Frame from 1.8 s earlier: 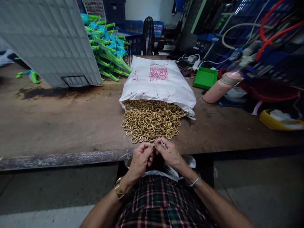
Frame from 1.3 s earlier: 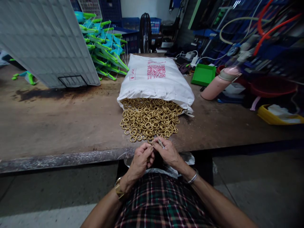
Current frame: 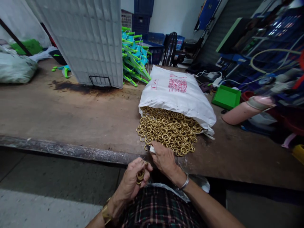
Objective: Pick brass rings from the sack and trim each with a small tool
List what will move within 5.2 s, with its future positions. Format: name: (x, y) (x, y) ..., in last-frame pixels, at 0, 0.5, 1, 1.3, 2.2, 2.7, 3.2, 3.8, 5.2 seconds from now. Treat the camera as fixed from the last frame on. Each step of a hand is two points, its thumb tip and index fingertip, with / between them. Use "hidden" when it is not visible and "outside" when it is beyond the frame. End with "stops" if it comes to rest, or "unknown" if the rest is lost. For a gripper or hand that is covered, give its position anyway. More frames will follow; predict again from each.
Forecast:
small trimming tool with white handle: (151, 149) (148, 148) (164, 159) (182, 166) (184, 170) (172, 168) (172, 162) (169, 164) (176, 160)
handful of brass rings: (140, 177) (132, 165) hidden hidden (173, 180) (170, 180) (166, 181) (154, 172) hidden
left hand: (144, 161)/(148, 167) (136, 153)/(137, 156) (157, 158)/(157, 160) (176, 169)/(172, 171) (180, 168)/(177, 171) (174, 165)/(173, 166) (171, 169)/(172, 176) (159, 162)/(158, 164) (172, 159)/(173, 164)
right hand: (154, 151)/(151, 150) (151, 150)/(148, 147) (159, 159)/(159, 160) (174, 163)/(172, 169) (180, 170)/(176, 170) (176, 172)/(172, 169) (176, 165)/(171, 161) (173, 167)/(167, 161) (178, 161)/(174, 159)

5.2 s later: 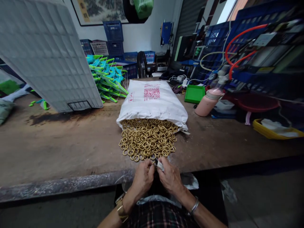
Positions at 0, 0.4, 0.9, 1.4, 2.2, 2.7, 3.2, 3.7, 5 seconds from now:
small trimming tool with white handle: (160, 165) (163, 163) (163, 166) (163, 166) (157, 174) (155, 158) (154, 156) (165, 156) (155, 170)
handful of brass rings: hidden hidden hidden (149, 187) (144, 177) (142, 185) (139, 182) (142, 167) (142, 172)
left hand: (154, 165)/(155, 170) (156, 166)/(159, 170) (157, 169)/(156, 174) (154, 172)/(156, 177) (153, 172)/(151, 179) (146, 170)/(148, 177) (141, 169)/(143, 171) (151, 164)/(151, 160) (150, 166)/(150, 171)
right hand: (161, 166)/(158, 164) (158, 160)/(158, 169) (157, 165)/(158, 171) (156, 166)/(154, 172) (159, 176)/(155, 177) (155, 160)/(153, 156) (155, 157)/(152, 156) (157, 157)/(157, 157) (158, 172)/(153, 173)

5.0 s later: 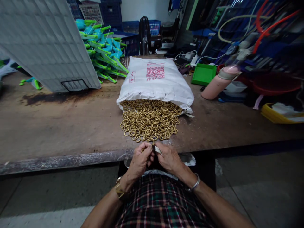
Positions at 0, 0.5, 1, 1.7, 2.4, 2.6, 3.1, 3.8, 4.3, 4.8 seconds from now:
small trimming tool with white handle: (157, 149) (157, 151) (156, 143) (157, 143) (161, 144) (160, 145) (158, 150) (155, 151) (146, 143) (138, 140)
handful of brass rings: (143, 151) (144, 153) (144, 175) hidden hidden hidden hidden hidden hidden hidden
brass ring: hidden hidden hidden (152, 144) (154, 147) (154, 149) (153, 148) (151, 149) (131, 149) (125, 156)
left hand: (152, 146)/(151, 150) (154, 148)/(152, 154) (152, 164)/(151, 168) (156, 164)/(157, 168) (154, 147)/(154, 152) (154, 148)/(154, 153) (152, 149)/(152, 153) (153, 151)/(152, 157) (130, 145)/(132, 148) (125, 146)/(125, 150)
right hand: (159, 151)/(154, 152) (159, 153)/(154, 152) (156, 145)/(154, 142) (157, 145)/(154, 142) (155, 144)/(156, 150) (154, 144)/(156, 150) (157, 150)/(154, 153) (158, 153)/(155, 152) (148, 145)/(144, 141) (142, 141)/(140, 139)

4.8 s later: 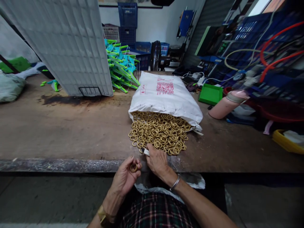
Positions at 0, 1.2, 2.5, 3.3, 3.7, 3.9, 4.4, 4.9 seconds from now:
small trimming tool with white handle: (145, 151) (145, 155) (172, 158) (164, 165) (164, 160) (162, 149) (159, 147) (166, 153)
brass ring: (134, 167) hidden hidden hidden hidden (152, 174) (148, 169) hidden
brass ring: hidden hidden (165, 161) (163, 162) (169, 172) (156, 165) (149, 167) hidden
left hand: (135, 157)/(134, 161) (137, 156)/(134, 155) (168, 162)/(168, 166) (164, 161)/(162, 167) (167, 169)/(167, 176) (157, 161)/(160, 167) (150, 157)/(151, 161) (158, 154)/(157, 156)
right hand: (149, 154)/(148, 151) (147, 158)/(148, 153) (166, 157)/(167, 162) (167, 168)/(163, 167) (167, 162)/(164, 160) (163, 152)/(160, 146) (160, 148)/(159, 143) (160, 151)/(159, 153)

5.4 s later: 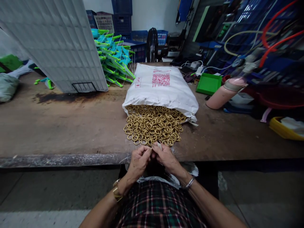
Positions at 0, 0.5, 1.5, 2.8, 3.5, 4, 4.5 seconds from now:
brass ring: (152, 149) (150, 150) (151, 157) hidden hidden hidden hidden
left hand: (152, 149)/(153, 155) (150, 150)/(150, 157) (149, 156)/(149, 162) (154, 141)/(152, 144) (156, 142)/(156, 145) (153, 141)/(152, 146) (154, 144)/(152, 148)
right hand: (152, 145)/(154, 153) (151, 146)/(152, 152) (158, 150)/(155, 150) (156, 141)/(154, 141) (154, 138)/(156, 145) (158, 142)/(157, 146) (158, 151)/(153, 149)

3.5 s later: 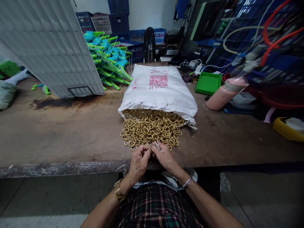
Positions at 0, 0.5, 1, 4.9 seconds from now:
small trimming tool with white handle: (158, 146) (160, 149) (153, 154) hidden
right hand: (151, 145)/(153, 151) (155, 148)/(154, 153) (155, 157)/(150, 155) unknown

